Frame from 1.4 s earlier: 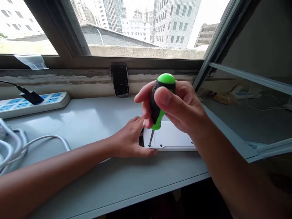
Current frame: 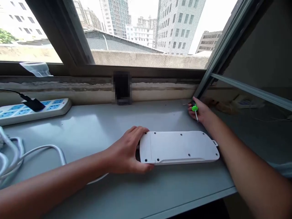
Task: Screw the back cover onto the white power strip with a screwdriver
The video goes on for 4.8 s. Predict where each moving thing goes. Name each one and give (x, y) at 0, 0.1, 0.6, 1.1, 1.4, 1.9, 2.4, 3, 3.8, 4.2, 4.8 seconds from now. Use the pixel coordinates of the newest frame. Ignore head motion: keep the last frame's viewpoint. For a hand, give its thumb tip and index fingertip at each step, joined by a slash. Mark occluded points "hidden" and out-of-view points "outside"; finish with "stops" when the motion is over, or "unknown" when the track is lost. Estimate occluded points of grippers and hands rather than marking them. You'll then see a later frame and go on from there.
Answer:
green and black screwdriver: (195, 108) (194, 108) (189, 111) (188, 112) (188, 113) hidden hidden (213, 103) (222, 99) stops
white power strip with screw holes: (179, 147) (179, 147) (179, 147) (178, 150) (178, 150) (179, 150) (178, 149) (174, 148) (163, 126) (161, 128) (164, 133)
left hand: (151, 169)/(150, 138) (150, 168)/(149, 137) (152, 168)/(151, 133) (170, 174)/(171, 136) (170, 173)/(171, 137) (171, 172)/(171, 136) (171, 171)/(170, 137) (160, 166)/(164, 137) (148, 137)/(157, 114) (156, 137)/(157, 116) (145, 133)/(158, 118)
right hand: (190, 95)/(186, 99) (188, 96)/(184, 99) (184, 97)/(179, 100) unknown

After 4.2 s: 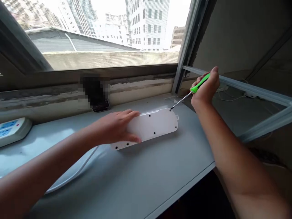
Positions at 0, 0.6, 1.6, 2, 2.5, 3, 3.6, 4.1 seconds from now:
green and black screwdriver: (194, 90) (195, 91) (194, 92) (193, 93) (189, 93) (184, 93) (177, 95) (177, 94)
white power strip with screw holes: (146, 128) (147, 133) (146, 136) (146, 136) (149, 135) stops
left hand: (141, 139)/(140, 117) (127, 139)/(140, 119) (116, 144)/(138, 122) (122, 142)/(138, 126) (148, 153)/(143, 130) (148, 150)/(143, 131) (149, 150)/(144, 132) (149, 153)/(144, 134)
right hand: (216, 69)/(207, 77) (215, 73)/(205, 81) (213, 73)/(204, 81) (210, 73)/(201, 81) (208, 70)/(199, 79) (201, 64)/(191, 77) (189, 67)/(181, 74) (192, 62)/(184, 75)

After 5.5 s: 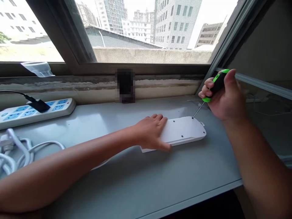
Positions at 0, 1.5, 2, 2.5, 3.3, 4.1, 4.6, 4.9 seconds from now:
green and black screwdriver: (209, 96) (214, 95) (214, 94) (214, 95) stops
left hand: (170, 149)/(165, 129) (147, 101)/(136, 85) (158, 112)/(149, 102) (155, 117)/(150, 114) (129, 88)/(127, 74) (134, 89)/(129, 71) (131, 95)/(122, 69) (126, 85)/(117, 64)
right hand: (236, 65)/(221, 79) (241, 63)/(219, 80) (240, 62)/(221, 79) (243, 61)/(221, 79) (243, 61)/(220, 80) (246, 64)/(220, 80) (240, 65)/(220, 80) (247, 63)/(220, 80)

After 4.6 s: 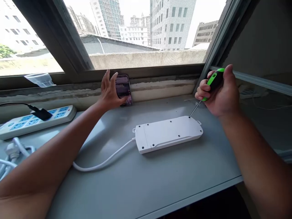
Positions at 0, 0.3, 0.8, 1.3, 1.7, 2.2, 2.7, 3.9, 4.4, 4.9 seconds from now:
left hand: (128, 99)/(118, 74) (123, 89)/(112, 70) (172, 130)/(166, 115) (172, 147)/(174, 128) stops
right hand: (224, 64)/(211, 79) (230, 62)/(211, 79) (227, 62)/(210, 78) (229, 60)/(211, 77) (222, 65)/(216, 76) (227, 64)/(217, 77) (224, 64)/(215, 77) (221, 66)/(216, 75) (229, 62)/(212, 77) (225, 65)/(213, 77)

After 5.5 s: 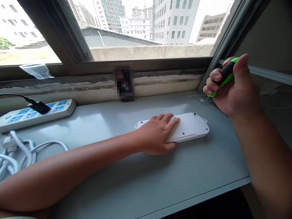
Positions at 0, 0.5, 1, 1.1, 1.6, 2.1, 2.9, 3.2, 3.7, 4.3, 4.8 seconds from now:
right hand: (247, 49)/(226, 68) (248, 48)/(222, 70) (257, 45)/(228, 68) (254, 47)/(226, 70) (278, 38)/(226, 71) (256, 49)/(231, 66) (246, 53)/(235, 65) (253, 51)/(235, 65) (243, 52)/(231, 67) (248, 53)/(230, 66) (254, 46)/(231, 67)

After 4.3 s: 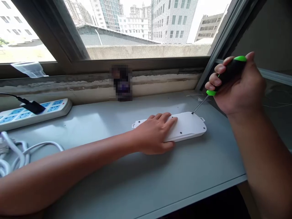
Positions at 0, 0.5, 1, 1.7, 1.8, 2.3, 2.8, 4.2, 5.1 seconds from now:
green and black screwdriver: (216, 87) (216, 86) (213, 86) (222, 85) (228, 84) (226, 90) (221, 94) stops
white power strip with screw holes: (171, 130) (171, 130) (171, 130) (171, 130) (171, 130) (171, 130) (171, 128) (166, 123) (165, 123)
left hand: (173, 143)/(176, 123) (173, 143)/(176, 123) (173, 143)/(176, 123) (173, 143)/(176, 122) (173, 142)/(176, 121) (172, 142)/(176, 122) (174, 142)/(176, 120) (168, 137)/(167, 112) (168, 137)/(167, 113)
right hand: (243, 51)/(227, 65) (249, 44)/(228, 66) (240, 49)/(224, 66) (270, 34)/(234, 65) (282, 33)/(240, 63) (259, 39)/(230, 71) (245, 48)/(220, 81) (260, 55)/(230, 79) (251, 53)/(233, 80)

